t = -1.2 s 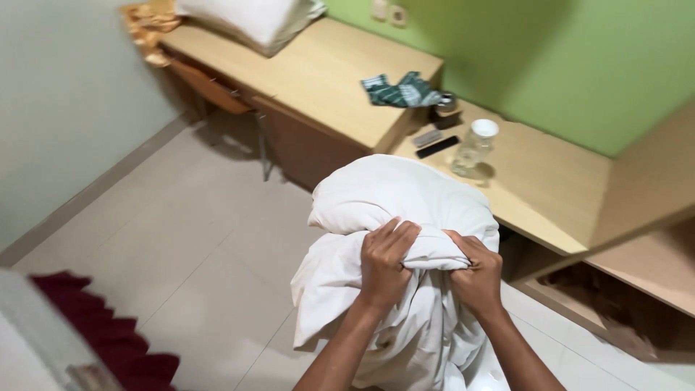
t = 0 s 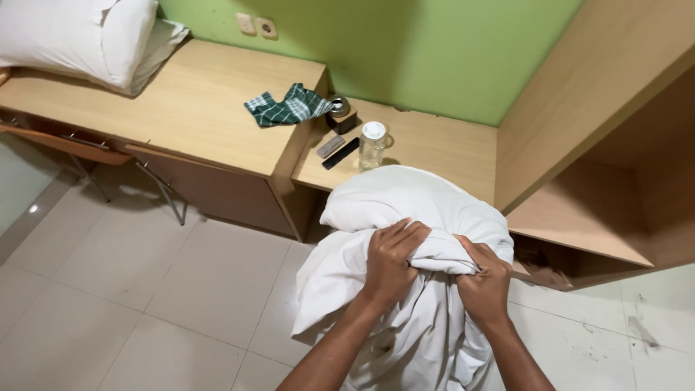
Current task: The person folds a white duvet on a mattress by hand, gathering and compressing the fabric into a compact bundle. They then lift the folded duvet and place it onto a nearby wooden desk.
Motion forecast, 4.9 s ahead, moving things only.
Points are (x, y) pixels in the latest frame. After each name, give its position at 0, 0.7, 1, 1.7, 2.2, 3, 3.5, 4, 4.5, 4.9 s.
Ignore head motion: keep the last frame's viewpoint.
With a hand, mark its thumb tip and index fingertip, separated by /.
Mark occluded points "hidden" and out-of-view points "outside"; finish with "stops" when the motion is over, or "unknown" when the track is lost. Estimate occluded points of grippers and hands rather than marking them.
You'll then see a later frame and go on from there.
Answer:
white duvet: (407, 280) (275, 286) (200, 270) (158, 150) (194, 104) (219, 109) (221, 112) (227, 119) (230, 119) (229, 113)
left hand: (412, 255)/(426, 229) (278, 250)/(283, 220) (199, 220)/(196, 189) (146, 105)/(138, 72) (182, 69)/(176, 45) (228, 88)/(209, 72) (232, 99)/(215, 81) (227, 98)/(213, 80) (216, 112)/(202, 97) (212, 102)/(202, 88)
right hand: (463, 265)/(456, 230) (332, 244)/(317, 212) (258, 210)/(234, 178) (193, 93)/(168, 65) (209, 60)/(197, 41) (242, 82)/(241, 71) (228, 92)/(238, 72) (219, 133)/(232, 99) (235, 128)/(240, 101) (232, 119)/(238, 91)

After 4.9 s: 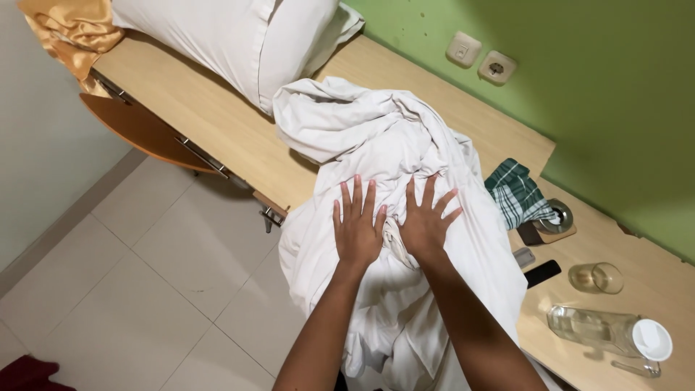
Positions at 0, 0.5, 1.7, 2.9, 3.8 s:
white duvet: (400, 223) (398, 203) (385, 176) (391, 152) (392, 149)
left hand: (384, 208)/(371, 180) (384, 175)/(375, 150) (401, 200)/(370, 149) (392, 156)/(376, 112) (393, 154)/(376, 110)
right hand: (394, 221)/(412, 180) (392, 191)/(414, 156) (391, 157)/(412, 126) (399, 150)/(417, 119) (401, 153)/(422, 128)

